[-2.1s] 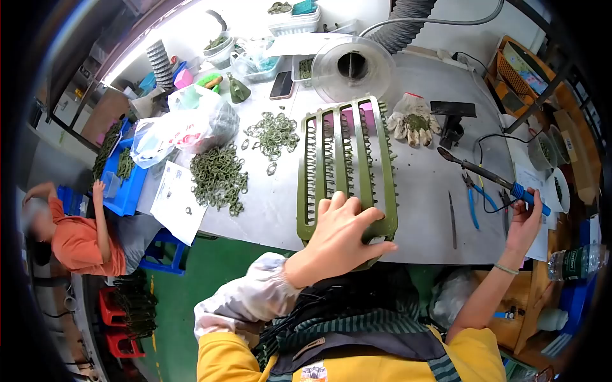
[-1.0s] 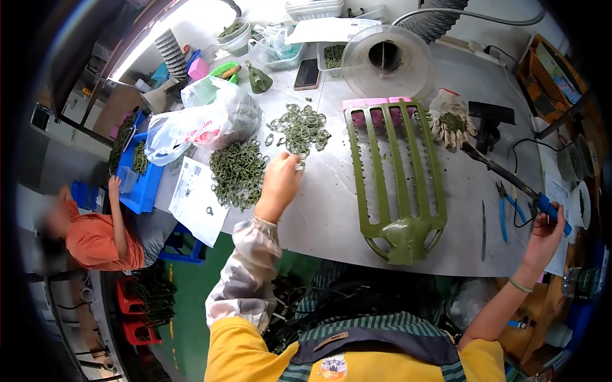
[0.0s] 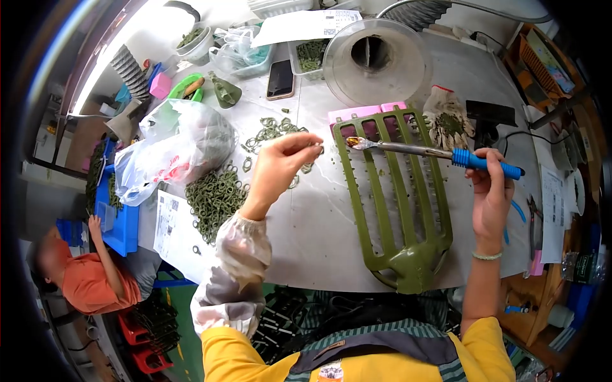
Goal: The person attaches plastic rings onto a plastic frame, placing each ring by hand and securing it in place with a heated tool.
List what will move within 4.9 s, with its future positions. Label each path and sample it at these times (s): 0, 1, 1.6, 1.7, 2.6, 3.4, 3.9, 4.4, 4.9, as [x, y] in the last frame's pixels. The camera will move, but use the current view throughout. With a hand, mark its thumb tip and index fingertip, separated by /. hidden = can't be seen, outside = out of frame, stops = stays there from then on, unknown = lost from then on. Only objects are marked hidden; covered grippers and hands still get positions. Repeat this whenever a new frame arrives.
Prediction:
blue-handled soldering iron: [436, 154] [432, 156] [426, 163] [426, 163] [429, 155] [431, 164] [428, 171] [431, 160] [437, 163]
small green plastic ring: [318, 149] [335, 125] stops
small green plastic ring: hidden hidden hidden [274, 136] [335, 140] [336, 133] stops
small green plastic ring: hidden hidden hidden hidden hidden hidden [289, 159] [337, 142] [338, 144]
left hand: [316, 150]/[318, 142] [307, 134]/[305, 121] [293, 147]/[298, 136] [277, 138]/[278, 130] [331, 140]/[335, 131] [289, 138]/[293, 128] [292, 163]/[291, 152] [341, 143]/[343, 137] [347, 144]/[349, 135]
right hand: [492, 156]/[482, 153] [491, 155]/[481, 154] [493, 159]/[481, 160] [494, 160]/[481, 160] [483, 155]/[471, 156] [491, 161]/[479, 164] [489, 166]/[478, 168] [484, 160]/[474, 161] [491, 161]/[480, 164]

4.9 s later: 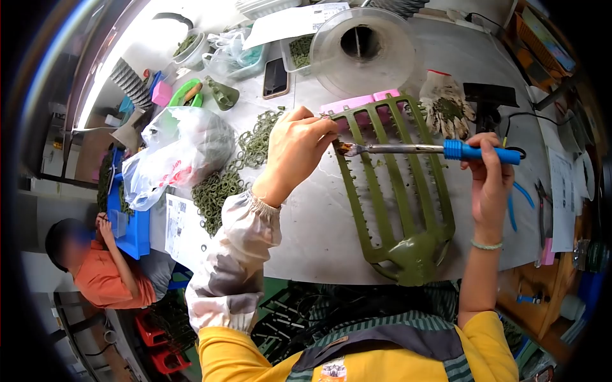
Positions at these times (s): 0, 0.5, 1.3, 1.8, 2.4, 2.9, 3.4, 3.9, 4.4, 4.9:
blue-handled soldering iron: [428, 149] [419, 160] [427, 150] [428, 161] [419, 170] [426, 170] [428, 171] [431, 166] [430, 157] [429, 174]
small green plastic ring: hidden [276, 156] [337, 147] [333, 143] [333, 143] [333, 143] [333, 143] [333, 143] hidden hidden
small green plastic ring: hidden hidden hidden hidden [247, 155] [267, 166] [283, 174] [330, 159] [339, 150] [340, 150]
left hand: [336, 136]/[337, 128] [275, 157]/[264, 159] [337, 145]/[337, 137] [290, 123]/[286, 117] [243, 162]/[241, 155] [258, 170]/[261, 166] [282, 185]/[282, 171] [325, 165]/[325, 156] [338, 151]/[340, 143] [262, 193]/[262, 176]
right hand: [487, 144]/[475, 148] [484, 149]/[472, 156] [477, 146]/[467, 148] [492, 149]/[479, 154] [486, 155]/[474, 157] [493, 158]/[480, 160] [498, 160]/[486, 161] [492, 158]/[481, 162] [484, 153]/[473, 156] [495, 161]/[483, 163]

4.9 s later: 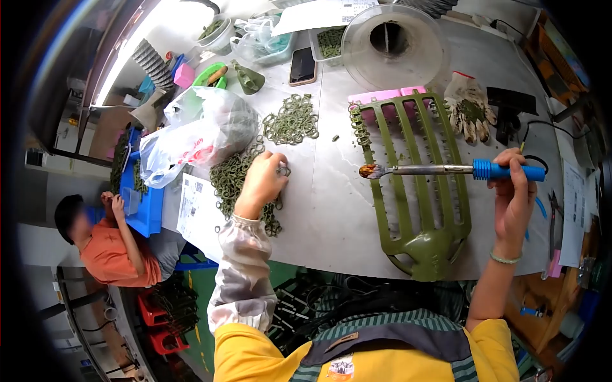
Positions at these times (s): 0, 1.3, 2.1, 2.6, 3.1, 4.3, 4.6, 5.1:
blue-handled soldering iron: [452, 169] [456, 161] [455, 176] [457, 168] [463, 181] [461, 192] [461, 191] [465, 188]
small green plastic ring: [285, 170] [368, 149] [366, 146] hidden hidden hidden hidden hidden
small green plastic ring: hidden hidden [291, 141] [371, 157] stops
small green plastic ring: hidden hidden hidden hidden hidden hidden [313, 177] [336, 180]
left hand: [283, 177]/[284, 161] [370, 150]/[373, 144] [293, 146]/[289, 137] [371, 159]/[371, 151] [335, 134]/[334, 121] [317, 184]/[324, 173] [310, 182]/[307, 175] [335, 189]/[336, 176]
right hand: [515, 162]/[504, 163] [508, 160]/[497, 161] [518, 170]/[506, 171] [509, 165]/[500, 168] [521, 171]/[511, 176] [528, 182]/[516, 185] stops

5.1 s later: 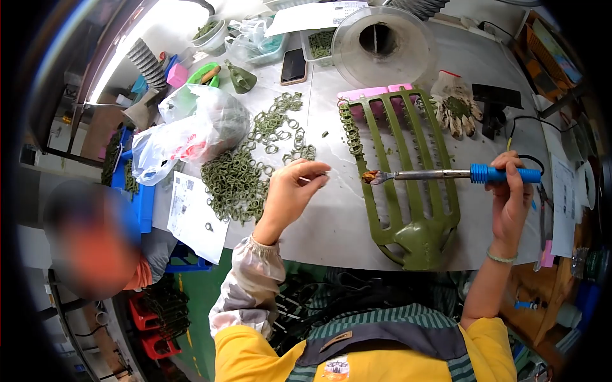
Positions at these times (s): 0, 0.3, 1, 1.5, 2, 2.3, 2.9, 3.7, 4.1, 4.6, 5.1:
blue-handled soldering iron: [451, 174] [448, 168] [455, 175] [456, 178] [448, 169] [458, 178] [451, 188] [456, 178] [458, 194] [455, 199] [459, 191]
small green plastic ring: [326, 173] [356, 158] [358, 158] [358, 158] hidden hidden hidden hidden hidden hidden hidden
small green plastic ring: [321, 175] [321, 175] [321, 175] [336, 170] [365, 165] [361, 165] [361, 165] hidden hidden hidden hidden
small green plastic ring: hidden hidden hidden hidden hidden hidden [295, 178] [366, 175] stops
small green plastic ring: hidden hidden hidden hidden hidden hidden hidden hidden [299, 207] [299, 207] [350, 195]
left hand: [325, 180]/[325, 168] [357, 161]/[358, 152] [332, 141]/[326, 137] [337, 177]/[340, 163] [366, 167]/[368, 159] [359, 164]/[357, 152] [300, 181]/[294, 169] [368, 175]/[371, 168] [289, 180]/[285, 173] [290, 195]/[280, 193] [347, 200]/[352, 185]
right hand: [511, 164]/[501, 167] [503, 162]/[493, 166] [512, 164]/[502, 168] [512, 170]/[502, 175] [496, 164]/[486, 167] [512, 168]/[502, 173] [511, 174]/[501, 177] [503, 171]/[493, 175] [516, 178]/[504, 185] stops

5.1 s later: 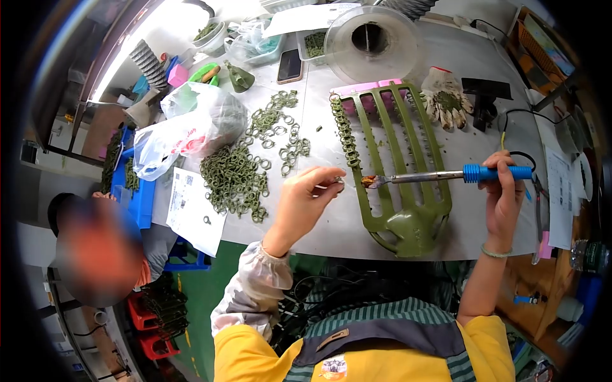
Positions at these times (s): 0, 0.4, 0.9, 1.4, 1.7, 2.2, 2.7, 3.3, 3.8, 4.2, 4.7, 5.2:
blue-handled soldering iron: [447, 175] [441, 169] [451, 182] [466, 164] [452, 117] [434, 101] [444, 110] [445, 122] stops
small green plastic ring: [339, 180] [359, 169] [355, 173] stops
small green plastic ring: hidden hidden hidden [274, 157] [335, 99] [356, 94] stops
small green plastic ring: hidden hidden hidden hidden hidden hidden hidden [289, 145] [290, 134] [304, 168] stops
small green plastic ring: hidden hidden hidden hidden hidden hidden hidden [306, 143] [306, 143] [307, 144] [290, 143] [293, 143]
left hand: [338, 187]/[342, 172] [359, 173]/[359, 163] [297, 152]/[293, 147] [270, 153]/[276, 150] [330, 103]/[333, 95] [357, 92]/[360, 89] [343, 79]/[345, 61] [289, 147]/[292, 139] [291, 132]/[291, 130] [301, 150]/[304, 142] [290, 143]/[290, 135] [289, 145]/[291, 137]
right hand: [503, 161]/[492, 167] [489, 161]/[479, 165] [509, 166]/[499, 172] [529, 158]/[519, 158] [504, 117]/[494, 117] [478, 98]/[468, 97] [496, 107]/[488, 106] [503, 115]/[492, 117] [504, 117]/[492, 116] stops

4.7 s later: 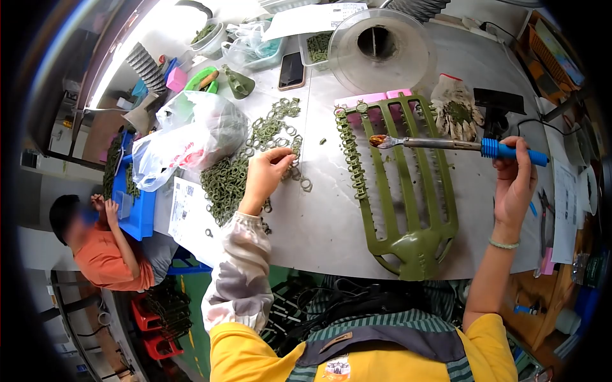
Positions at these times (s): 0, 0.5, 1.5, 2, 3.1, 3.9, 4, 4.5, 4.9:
blue-handled soldering iron: [460, 145] [463, 145] [451, 128] [457, 139] [455, 136] [457, 149] [458, 149] [457, 145] [460, 144]
small green plastic ring: [306, 184] [306, 184] [306, 184] [306, 184] [367, 123] [364, 123] [364, 123] hidden hidden
small green plastic ring: [293, 157] [295, 158] [364, 112] [362, 115] [362, 115] [362, 115] [362, 115] hidden hidden
small green plastic ring: hidden hidden hidden hidden hidden [295, 148] [295, 146] [367, 127] [373, 131]
left hand: [292, 159]/[292, 149] [290, 162]/[293, 153] [367, 114]/[370, 105] [343, 105]/[337, 96] [372, 124]/[374, 114] [296, 152]/[284, 146] [300, 153]/[291, 145] [368, 131]/[369, 120] [372, 131]/[374, 123]
right hand: [522, 145]/[511, 142] [524, 147]/[513, 144] [497, 128]/[488, 126] [513, 137]/[503, 136] [503, 136]/[493, 135] [514, 147]/[504, 146] [516, 148]/[505, 146] [508, 144]/[498, 143] [507, 142]/[497, 142]

